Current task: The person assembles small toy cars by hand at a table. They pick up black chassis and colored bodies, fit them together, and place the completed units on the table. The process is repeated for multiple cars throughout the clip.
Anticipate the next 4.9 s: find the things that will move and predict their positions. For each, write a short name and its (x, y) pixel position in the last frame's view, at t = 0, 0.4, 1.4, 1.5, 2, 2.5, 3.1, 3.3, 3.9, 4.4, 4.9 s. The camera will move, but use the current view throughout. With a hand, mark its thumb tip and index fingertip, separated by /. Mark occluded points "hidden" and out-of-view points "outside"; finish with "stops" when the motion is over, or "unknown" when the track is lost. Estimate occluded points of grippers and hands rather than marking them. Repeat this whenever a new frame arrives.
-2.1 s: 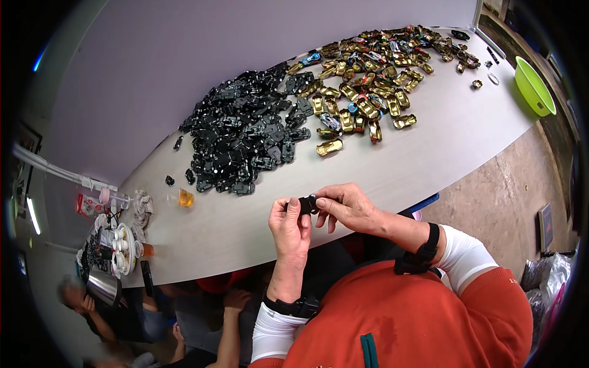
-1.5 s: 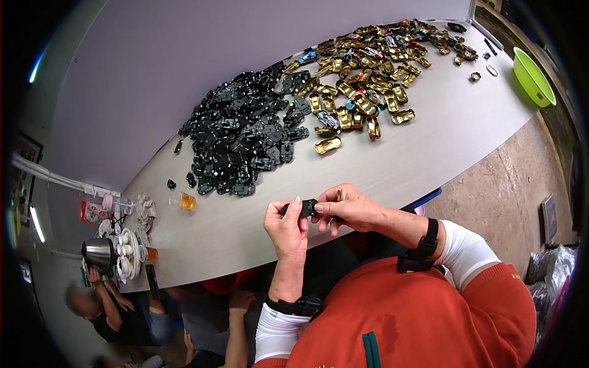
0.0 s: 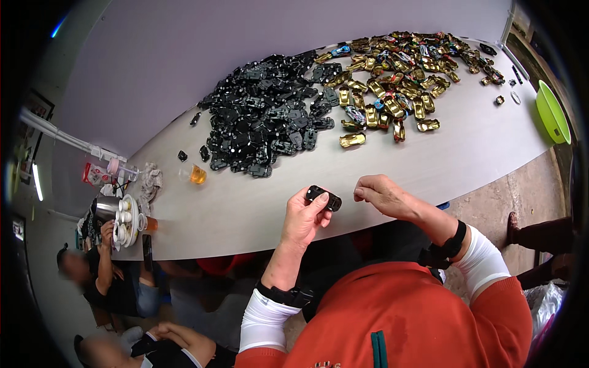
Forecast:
toy car with black underside: (324, 198) (319, 197) (328, 208) (329, 209) (332, 209) hidden hidden hidden hidden hidden hidden
green and red car body with gold inside: (352, 140) (352, 140) (352, 140) (352, 140) (352, 140) (352, 140) (349, 156) (366, 168) (364, 168) (363, 168) (350, 189)
black car chassis: hidden hidden hidden hidden hidden hidden hidden hidden (324, 166) (315, 193) (324, 194)
black car chassis: (323, 123) (323, 123) (323, 123) (323, 123) (323, 123) (323, 123) (323, 123) (323, 123) (334, 160) (342, 164) (342, 164)
left hand: (327, 194)/(326, 196) (322, 193)/(321, 192) (335, 211)/(338, 206) (336, 211)/(340, 208) (339, 211)/(341, 212) (348, 231)/(350, 235) (310, 151)/(304, 143) (317, 140)/(308, 134) (320, 162)/(323, 155) (302, 186)/(314, 175) (311, 191)/(319, 178)
right hand: (356, 190)/(358, 197) (345, 199)/(340, 202) (346, 201)/(342, 202) (345, 202)/(343, 204) (343, 201)/(343, 203) (376, 160)/(375, 160) (355, 155)/(355, 153) (366, 161)/(365, 159) (335, 172)/(335, 177) (368, 177)/(374, 169) (351, 188)/(349, 186)

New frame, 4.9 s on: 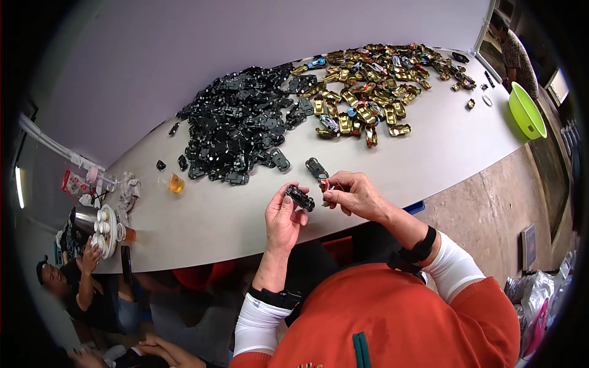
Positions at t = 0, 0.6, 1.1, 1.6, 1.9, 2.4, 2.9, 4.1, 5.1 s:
green and red car body with gold inside: (326, 190) (323, 193) (313, 194) (314, 199) (309, 207) (311, 195) (309, 190) (316, 210) (304, 198)
black car chassis: (300, 198) (310, 197) (311, 198) (316, 203) (310, 210) (309, 198) (309, 195) (313, 212) (303, 200)
left hand: (288, 195)/(295, 183) (302, 195)/(306, 182) (311, 204)/(305, 185) (317, 203)/(304, 177) (305, 197)/(299, 193) (306, 191)/(305, 192) (318, 193)/(315, 188) (323, 209)/(321, 208) (303, 197)/(300, 194)
right hand: (327, 191)/(325, 189) (324, 203)/(323, 194) (324, 207)/(312, 182) (324, 212)/(310, 185) (322, 211)/(312, 201) (326, 199)/(319, 198) (332, 194)/(329, 194) (328, 197)/(324, 196) (333, 193)/(329, 195)

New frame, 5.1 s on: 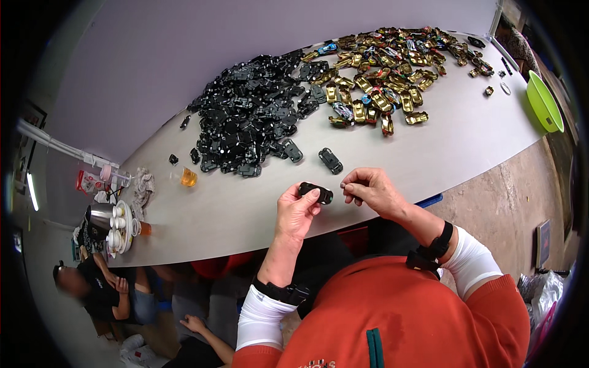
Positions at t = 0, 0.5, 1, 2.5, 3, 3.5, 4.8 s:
green and red car body with gold inside: (316, 192) (316, 194) (329, 230) hidden hidden hidden hidden
black car chassis: (316, 193) (316, 196) (329, 231) hidden hidden hidden hidden
black car chassis: (330, 161) (330, 161) (330, 161) (325, 191) (347, 191) (343, 185) (327, 185)
red and white car body with gold inside: hidden hidden hidden (386, 128) (370, 147) (362, 170) (350, 179)
yellow car body with gold inside: (387, 124) (387, 124) (387, 124) (386, 125) (361, 145) (384, 132) (384, 132)
left hand: (316, 190)/(313, 187) (317, 194)/(312, 190) (333, 231)/(331, 225) (320, 189)/(324, 180) (343, 190)/(344, 179) (339, 186)/(340, 173) (323, 190)/(322, 171)
right hand: (346, 185)/(343, 188) (338, 194)/(334, 196) (357, 172)/(355, 179) (386, 139)/(392, 130) (370, 143)/(372, 143) (371, 157)/(371, 165) (352, 186)/(348, 162)

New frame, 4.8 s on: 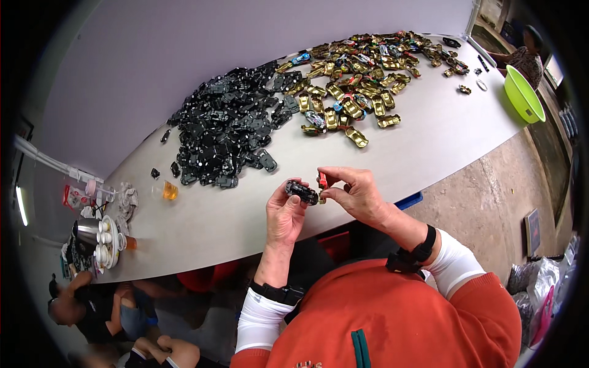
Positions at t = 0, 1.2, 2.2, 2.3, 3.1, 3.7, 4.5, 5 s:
black car chassis: (302, 192) (307, 199) (308, 196) (308, 196) (307, 193) (301, 201) (305, 200) (294, 203)
red and white car body with gold inside: (322, 185) (311, 200) (308, 193) (308, 193) (306, 190) (300, 199) (305, 198) (294, 202)
left hand: (297, 197)/(296, 179) (313, 208)/(308, 189) (306, 202)/(297, 180) (307, 201)/(297, 179) (311, 200)/(298, 191) (310, 202)/(303, 195) (306, 202)/(304, 193) (297, 204)/(296, 191)
right hand: (325, 191)/(320, 168) (319, 207)/(307, 188) (318, 200)/(317, 190) (318, 200)/(317, 190) (321, 187)/(320, 179) (313, 203)/(306, 189) (312, 204)/(306, 183) (311, 205)/(307, 199)

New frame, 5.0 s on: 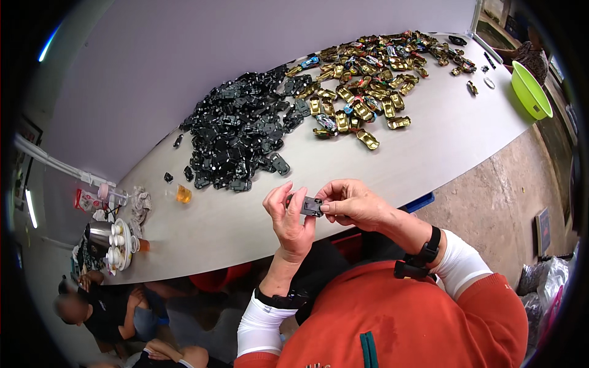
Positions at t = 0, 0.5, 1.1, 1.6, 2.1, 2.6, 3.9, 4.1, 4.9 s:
black car chassis: (306, 205) (314, 197) (308, 199) (310, 202) (310, 201) (309, 201) (302, 200) (300, 201) (318, 218)
red and white car body with gold inside: (306, 204) (314, 195) (308, 198) (310, 201) (310, 201) (309, 200) (302, 200) (300, 200) (318, 217)
small black-handled screwdriver: hidden hidden hidden (331, 201) (332, 202) (331, 201) (336, 202) (333, 213) (331, 211)
left hand: (309, 206)/(309, 193) (314, 200)/(310, 188) (305, 197)/(304, 194) (310, 199)/(308, 194) (311, 198)/(309, 193) (309, 197)/(307, 192) (303, 197)/(299, 192) (302, 200)/(299, 193) (324, 213)/(325, 213)
right hand: (323, 207)/(319, 202) (326, 194)/(325, 188) (336, 193)/(329, 191) (332, 203)/(322, 205) (331, 203)/(321, 204) (330, 203)/(326, 207) (328, 197)/(317, 197) (325, 205)/(313, 202) (331, 207)/(315, 203)

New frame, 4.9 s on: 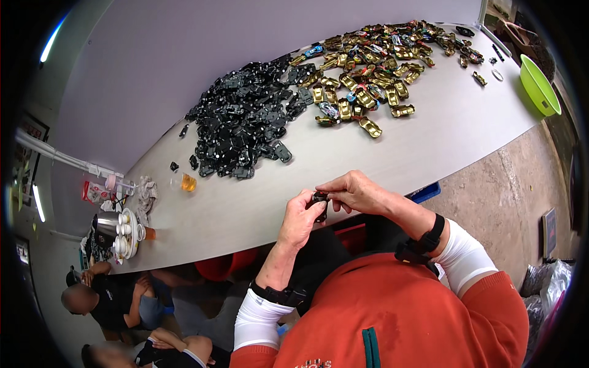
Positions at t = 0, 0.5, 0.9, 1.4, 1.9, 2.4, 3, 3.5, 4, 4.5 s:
black car chassis: (318, 206) (327, 215) (333, 255) hidden hidden hidden hidden hidden hidden hidden
red and white car body with gold inside: (318, 205) (327, 214) (333, 255) hidden hidden hidden hidden hidden hidden hidden
yellow car body with gold inside: (370, 127) (370, 127) (370, 127) (370, 127) (381, 147) (317, 153) (331, 157) (318, 170) (315, 166) (316, 176)
black car chassis: (282, 152) (282, 152) (282, 152) (282, 152) (276, 149) (311, 169) (294, 176) (301, 175) (306, 174) (293, 173)
small black-handled screwdriver: (331, 199) hidden hidden hidden hidden (346, 169) (353, 152) (337, 160) (338, 163) hidden
left hand: (324, 201)/(326, 201) (333, 208)/(335, 208) (340, 245)/(341, 244) (348, 254)/(349, 246) (285, 153)/(273, 152) (312, 175)/(310, 167) (297, 179)/(307, 170) (291, 174)/(310, 170) (297, 169)/(310, 169) (300, 182)/(293, 165)
right hand: (331, 194)/(316, 190) (340, 202)/(322, 194) (376, 165)/(368, 167) (375, 141)/(385, 129) (391, 152)/(390, 141) (330, 158)/(326, 151) (342, 163)/(334, 150) (321, 176)/(317, 157) (319, 176)/(316, 157) (317, 168)/(313, 169)

